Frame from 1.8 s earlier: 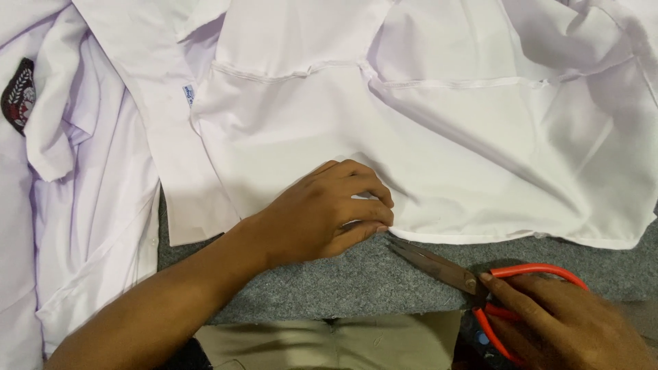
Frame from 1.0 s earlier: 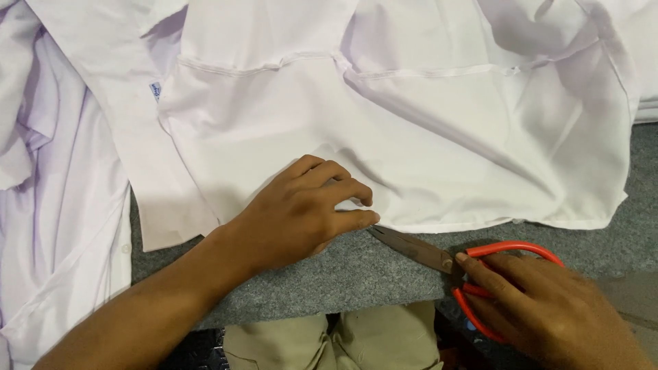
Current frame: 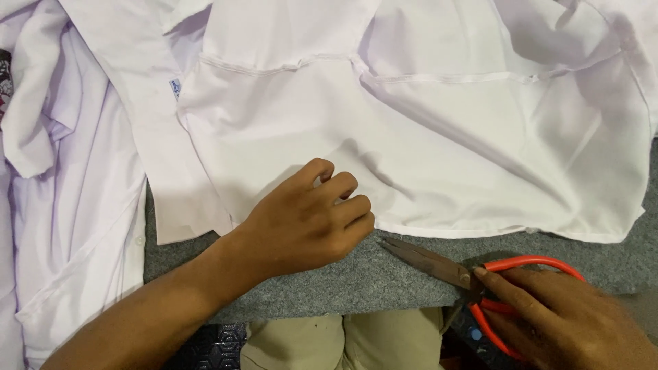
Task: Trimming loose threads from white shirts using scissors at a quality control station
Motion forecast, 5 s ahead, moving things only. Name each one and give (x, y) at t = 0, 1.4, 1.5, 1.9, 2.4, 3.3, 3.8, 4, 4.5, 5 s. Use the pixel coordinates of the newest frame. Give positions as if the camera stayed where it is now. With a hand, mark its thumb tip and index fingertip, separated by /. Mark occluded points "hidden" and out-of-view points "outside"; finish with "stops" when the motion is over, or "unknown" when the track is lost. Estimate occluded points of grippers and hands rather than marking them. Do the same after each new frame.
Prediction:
red-handled scissors: (469, 280) (458, 280) (457, 277) (452, 274) (451, 272) (444, 268) (470, 236) (434, 195) (333, 185) (348, 154)
white shirt with blue label: (365, 109) (364, 110) (361, 108) (363, 111) (362, 111) (362, 110) (348, 105) stops
left hand: (344, 198)/(338, 225) (363, 213)/(365, 225) (364, 213)/(365, 223) (361, 209)/(366, 223) (366, 212)/(366, 223) (361, 208)/(366, 221) (105, 80)/(118, 87) (114, 134)/(133, 144) outside/(216, 341) (190, 173)/(215, 185)
right hand: (493, 318)/(481, 271) (485, 315)/(470, 272) (486, 317)/(470, 270) (480, 313)/(465, 266) (477, 309)/(460, 265) (474, 302)/(456, 257) (483, 265)/(475, 216) (453, 229)/(438, 174) (356, 217)/(333, 165) (351, 208)/(348, 135)

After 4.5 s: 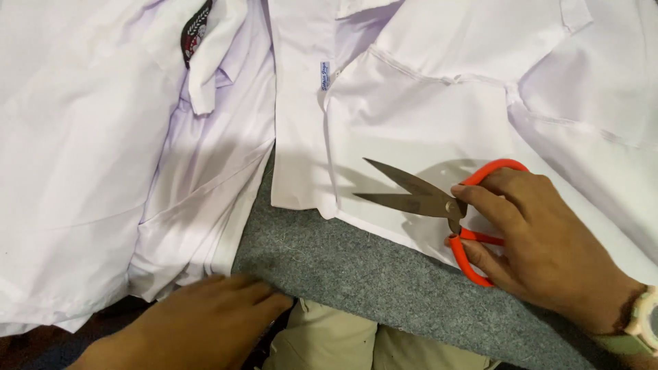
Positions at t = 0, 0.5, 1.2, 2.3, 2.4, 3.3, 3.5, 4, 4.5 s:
red-handled scissors: (450, 208) (480, 183) (455, 178) (488, 177) (506, 182) (481, 222) (482, 218) (469, 231) (468, 220)
white shirt with blue label: (504, 136) (504, 136) (517, 131) (508, 125) (508, 125) (503, 132) stops
left hand: (262, 339)/(284, 313) (328, 153)/(344, 171) (369, 169)/(382, 178) (401, 152)/(399, 131) (386, 188)/(372, 171) (363, 229)/(359, 225) (374, 211)/(368, 210) (373, 185)/(382, 204) (378, 189)/(375, 201)
right hand: (461, 246)/(461, 189) (457, 236)/(492, 165) (459, 211)/(466, 166) (491, 204)/(519, 155) (506, 211)/(532, 159) (483, 266)/(488, 198) (484, 261)/(486, 193) (470, 280)/(474, 205) (477, 263)/(474, 197)

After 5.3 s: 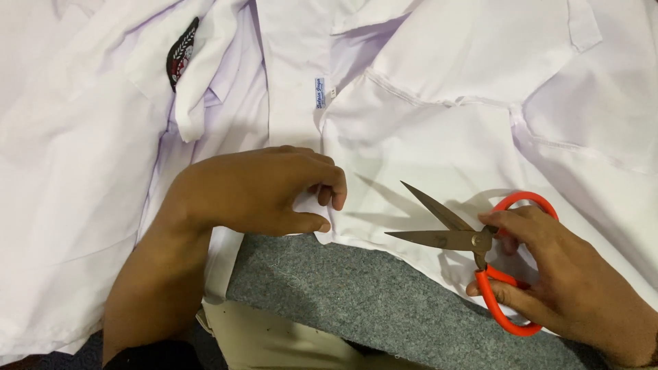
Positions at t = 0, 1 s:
red-handled scissors: (479, 242) (492, 232)
left hand: (322, 223)/(334, 212) (358, 212)/(346, 221)
right hand: (484, 287)/(484, 216) (500, 279)/(499, 210)

